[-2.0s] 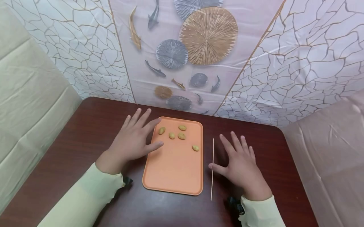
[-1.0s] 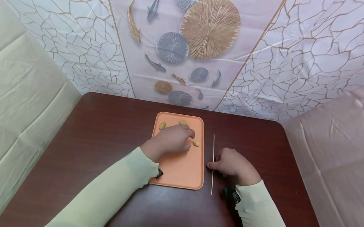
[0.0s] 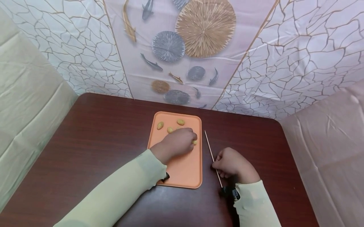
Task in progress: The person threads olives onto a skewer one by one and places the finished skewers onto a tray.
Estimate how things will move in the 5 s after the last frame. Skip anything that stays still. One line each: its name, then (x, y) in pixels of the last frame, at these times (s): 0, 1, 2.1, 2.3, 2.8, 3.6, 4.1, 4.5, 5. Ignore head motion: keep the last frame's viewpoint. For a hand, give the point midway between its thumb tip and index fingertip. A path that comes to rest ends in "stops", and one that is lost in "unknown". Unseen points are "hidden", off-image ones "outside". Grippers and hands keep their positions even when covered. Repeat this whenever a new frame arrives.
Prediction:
thin wooden skewer: (213, 160) (199, 141) (193, 143) (193, 143) (192, 143) (191, 141) stops
green olive: (195, 143) (172, 128) (170, 128) (170, 129) (170, 128) (168, 126) stops
left hand: (195, 143) (180, 129) (176, 128) (176, 129) (176, 128) (174, 126) stops
right hand: (219, 166) (215, 152) (208, 153) (208, 152) (207, 151) stops

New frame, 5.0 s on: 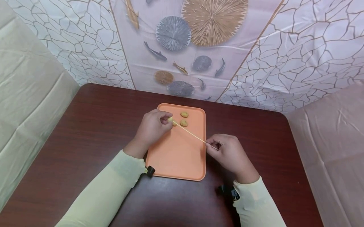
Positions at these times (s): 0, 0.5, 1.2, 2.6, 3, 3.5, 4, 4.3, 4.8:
thin wooden skewer: (194, 135) (193, 134) (193, 131) (196, 126) (197, 127) (196, 127) (205, 125) (208, 123) (210, 124)
green olive: (170, 119) (174, 120) (184, 123) (201, 133) (202, 133) (203, 132) (212, 131) (216, 130) (217, 130)
left hand: (175, 120) (179, 120) (189, 124) (207, 133) (208, 133) (208, 133) (187, 120) (188, 122) (190, 123)
right hand: (209, 145) (208, 145) (208, 141) (209, 138) (210, 138) (212, 139) (222, 137) stops

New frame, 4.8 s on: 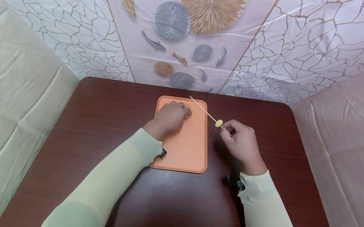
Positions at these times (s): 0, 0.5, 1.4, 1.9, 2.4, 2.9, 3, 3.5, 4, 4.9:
thin wooden skewer: (211, 117) (212, 118) (199, 124) stops
green olive: (219, 123) (220, 125) (213, 131) (213, 132) (211, 131) (209, 132) (209, 132) (207, 131) stops
green olive: (187, 116) (187, 117) (174, 107) (174, 107) (174, 108) (175, 108) (175, 107) (177, 109) (182, 111) (190, 117)
left hand: (191, 116) (191, 116) (178, 108) (179, 109) (179, 111) (180, 109) (180, 108) (183, 109) (187, 111) (195, 117)
right hand: (227, 129) (228, 131) (222, 136) (222, 137) (220, 137) (218, 137) (217, 137) (216, 136) (214, 135) (214, 134)

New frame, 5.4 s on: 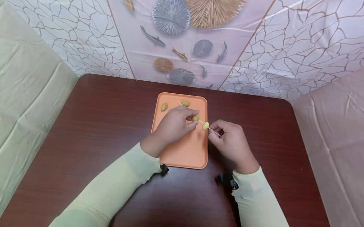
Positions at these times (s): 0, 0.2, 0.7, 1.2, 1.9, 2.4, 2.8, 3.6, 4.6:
green olive: (205, 126) (205, 126) (205, 126) (207, 124) (215, 124) (214, 126) (213, 126) (211, 128) (209, 128)
green olive: (196, 118) (197, 119) (200, 121) (201, 119) (209, 119) (208, 121) (207, 121) (205, 123) (203, 123)
green olive: (180, 113) (180, 113) (180, 113) (180, 113) (180, 113) (181, 111) (180, 106) stops
left hand: (201, 117) (203, 119) (205, 121) (205, 119) (184, 109) (182, 113) (184, 107) stops
right hand: (214, 131) (214, 131) (214, 131) (216, 130) (225, 130) (223, 131) (223, 132) (221, 132) (219, 133)

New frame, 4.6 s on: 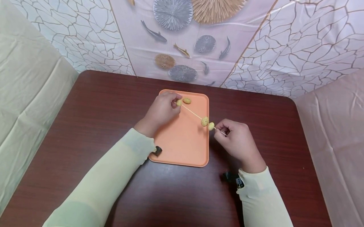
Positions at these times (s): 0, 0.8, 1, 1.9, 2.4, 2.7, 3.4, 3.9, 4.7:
green olive: (179, 102) (179, 104) (179, 104) (177, 105) (182, 107) (185, 108) (191, 110) (195, 113) (199, 112)
left hand: (184, 102) (184, 104) (184, 104) (182, 105) (186, 107) (189, 108) (195, 110) (199, 113) (189, 103)
right hand: (221, 131) (219, 131) (219, 130) (216, 130) (214, 128) (216, 128) (216, 127) (216, 127) (221, 128)

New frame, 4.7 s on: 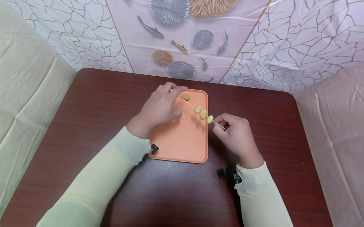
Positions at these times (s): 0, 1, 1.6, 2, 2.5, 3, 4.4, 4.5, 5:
thin wooden skewer: (202, 113) (200, 115) (199, 116) stops
green olive: hidden (165, 101) (168, 100) (169, 98) (166, 96) (171, 96) (173, 98) (174, 99) (177, 101)
left hand: (187, 100) (170, 103) (172, 99) (173, 100) (171, 97) (176, 96) (178, 99) (178, 100) (181, 102)

